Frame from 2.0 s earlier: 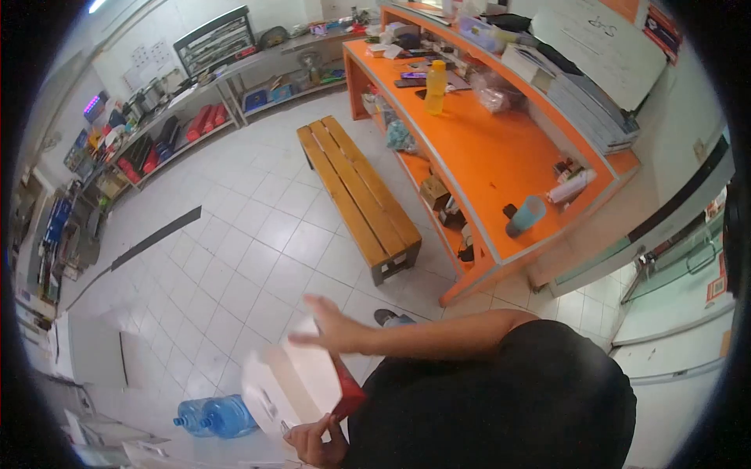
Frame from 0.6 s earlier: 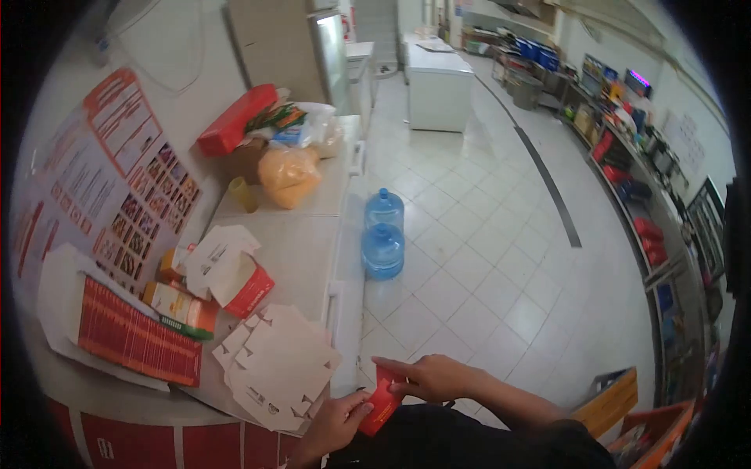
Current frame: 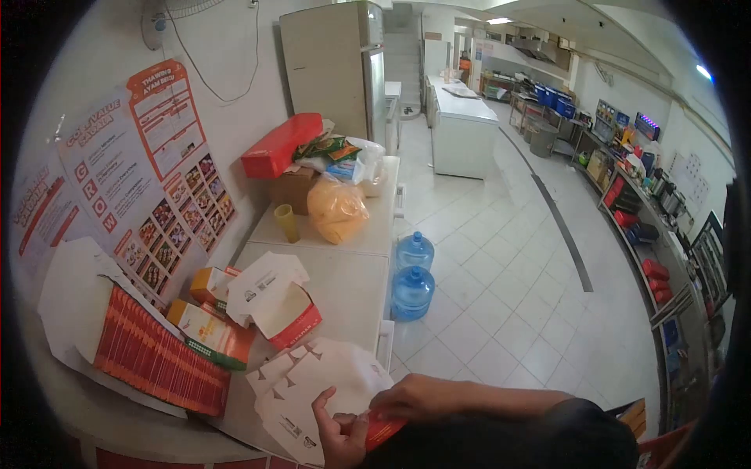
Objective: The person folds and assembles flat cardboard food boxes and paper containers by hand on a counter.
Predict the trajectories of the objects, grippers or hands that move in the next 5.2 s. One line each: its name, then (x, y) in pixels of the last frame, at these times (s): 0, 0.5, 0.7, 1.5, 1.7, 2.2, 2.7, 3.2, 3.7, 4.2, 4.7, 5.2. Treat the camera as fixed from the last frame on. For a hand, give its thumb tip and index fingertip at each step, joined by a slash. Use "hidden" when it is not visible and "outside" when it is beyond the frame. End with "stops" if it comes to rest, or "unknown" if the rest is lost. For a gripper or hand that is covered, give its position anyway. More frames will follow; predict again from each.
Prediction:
red and white cardboard food box: (378, 424) (325, 368) (318, 354) (274, 300) (273, 298) (282, 297) (271, 305) stops
red and white cardboard food box: (322, 387) (322, 387) (322, 387) (322, 387) (322, 387) (322, 387) (320, 398) (280, 387) (256, 414) (349, 443) (354, 438) (311, 430)
left hand: (363, 413)/(341, 391) (320, 408)/(306, 391) (337, 404)/(318, 384) (261, 330)/(254, 319) (264, 330)/(256, 317) (357, 402)/(334, 376) (362, 411)/(353, 408) (272, 411)/(280, 403) (268, 431)/(273, 419) (326, 456)/(305, 445) (341, 455)/(335, 450) (285, 439)/(301, 418)
right hand: (384, 418)/(379, 408) (382, 366)/(382, 354) (363, 343)/(360, 326) (296, 282)/(296, 280) (296, 282)/(297, 280) (298, 290)/(298, 281) (287, 335)/(284, 333) (329, 450)/(312, 431) (288, 433)/(282, 432) (339, 444)/(317, 436) (337, 425)/(329, 412) (339, 433)/(312, 437)

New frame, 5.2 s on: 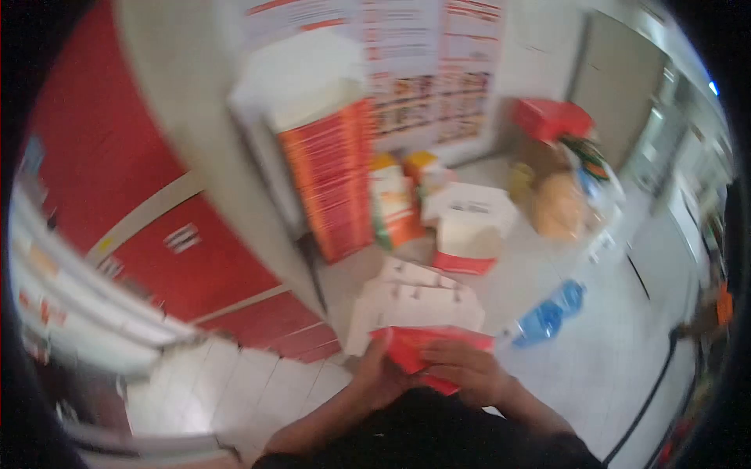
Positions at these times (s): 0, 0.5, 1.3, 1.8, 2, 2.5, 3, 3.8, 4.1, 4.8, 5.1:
red and white cardboard food box: (425, 352) (420, 340) (435, 385) (475, 314) (481, 295) (487, 208) (466, 226) (468, 230) (468, 230) (468, 230) hidden
red and white cardboard food box: (417, 311) (417, 311) (417, 311) (417, 311) (417, 311) (417, 311) (417, 311) (417, 311) (403, 336) (496, 382) (503, 422)
left hand: (405, 341)/(427, 335) (416, 341)/(426, 337) (430, 368)/(427, 343) (467, 345)/(464, 313) (463, 307)/(465, 280) (444, 227)/(441, 219) (437, 241)/(439, 229) (440, 382)/(450, 358) (427, 364)/(434, 354) (526, 461)/(533, 455) outside
right hand: (447, 375)/(430, 360) (439, 371)/(435, 343) (455, 375)/(456, 355) (485, 353)/(490, 349) (516, 306)/(520, 298) (495, 230)/(505, 223) (496, 232)/(499, 229) (512, 264)/(520, 260) (535, 348)/(535, 347) outside outside

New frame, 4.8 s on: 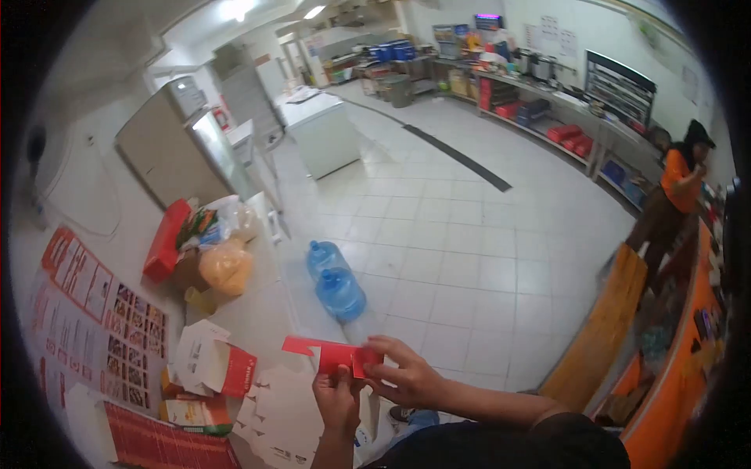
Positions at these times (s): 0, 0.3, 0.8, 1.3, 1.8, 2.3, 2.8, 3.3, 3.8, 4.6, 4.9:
red and white cardboard food box: (338, 359) (446, 373) (526, 447) (553, 446) (591, 442) (579, 441) (588, 454) (562, 460) (568, 463) (584, 427) (592, 430)
left hand: (341, 366)/(341, 356) (452, 385)/(448, 368) (497, 449)/(500, 430) (535, 461)/(536, 458) (546, 418)/(554, 411) (558, 426)/(564, 414) (540, 446)/(542, 438) (533, 446)/(536, 417) (542, 449)/(543, 411) (505, 420)/(520, 414) (510, 419)/(525, 410)
right hand: (370, 388)/(368, 377) (453, 400)/(458, 381) (526, 449)/(531, 440) (557, 427)/(568, 411) (564, 453)/(579, 436) (562, 441)/(576, 422) (581, 447)/(588, 423) (546, 458)/(548, 442) outside/(549, 443) (555, 454)/(565, 439) (570, 458)/(588, 435)

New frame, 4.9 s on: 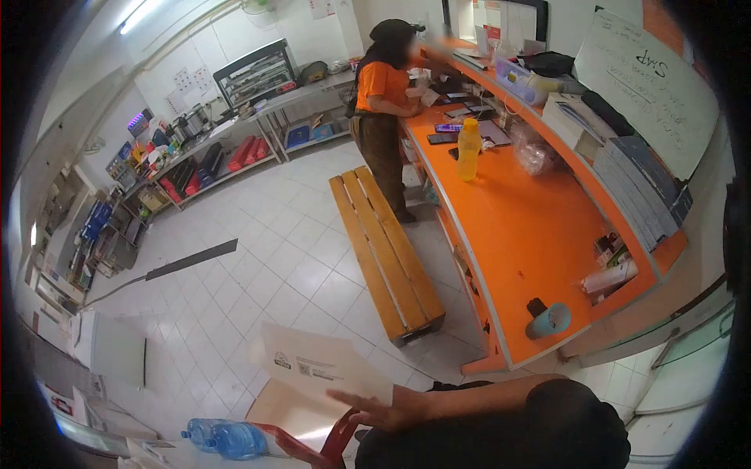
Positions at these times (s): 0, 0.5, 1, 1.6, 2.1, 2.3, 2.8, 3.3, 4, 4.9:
red and white cardboard food box: (311, 399) (333, 413) (309, 406) (247, 449) hidden hidden hidden hidden outside outside
left hand: (289, 434)/(304, 411) (324, 431)/(293, 413) (319, 438)/(291, 422) outside unknown
right hand: (353, 416)/(330, 395) (351, 378)/(342, 389) (336, 390)/(339, 380) (255, 466)/(247, 462) outside outside outside outside outside outside

